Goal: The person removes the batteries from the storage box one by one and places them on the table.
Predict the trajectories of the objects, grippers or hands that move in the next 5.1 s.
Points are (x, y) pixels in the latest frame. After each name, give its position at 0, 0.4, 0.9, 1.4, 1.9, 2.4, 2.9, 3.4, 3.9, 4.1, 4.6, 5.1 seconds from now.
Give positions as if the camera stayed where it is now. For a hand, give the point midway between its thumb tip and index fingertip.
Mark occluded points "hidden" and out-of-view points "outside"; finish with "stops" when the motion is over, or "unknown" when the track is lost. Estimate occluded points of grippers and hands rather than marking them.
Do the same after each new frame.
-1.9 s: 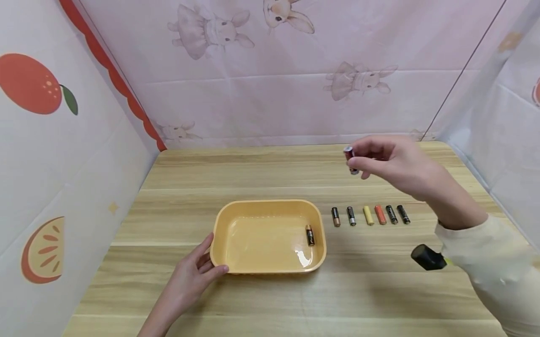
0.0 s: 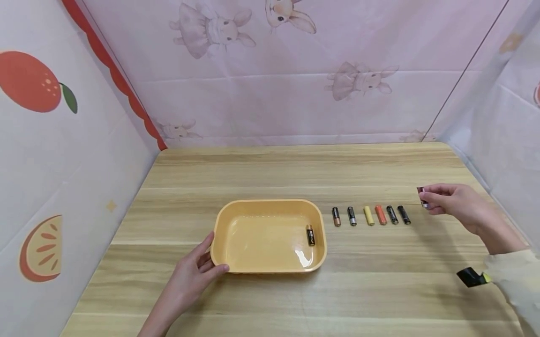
dark red and silver battery: (423, 197) (419, 207) (416, 214) stops
black and gold battery: (310, 235) (310, 235) (310, 235) (310, 235) (310, 235) (310, 235) (310, 235) (310, 235) (304, 234) (302, 234) (296, 234) (284, 232)
right hand: (413, 195) (409, 207) (408, 213) (406, 212) (408, 211) (407, 195) (367, 185) (314, 215) (304, 231) (302, 238) (298, 232) (285, 237)

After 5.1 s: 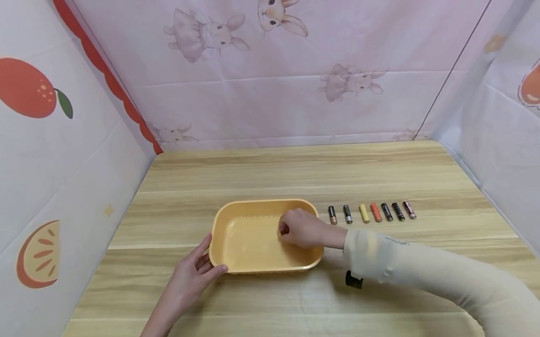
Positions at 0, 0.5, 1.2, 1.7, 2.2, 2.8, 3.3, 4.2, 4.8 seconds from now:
black and gold battery: (281, 231) (284, 221) (334, 181) (399, 159) (427, 163) (433, 181) (423, 203) (420, 208) (419, 209)
right hand: (281, 236) (279, 217) (326, 175) (397, 157) (424, 161) (429, 182) (415, 204) (414, 209) (412, 210)

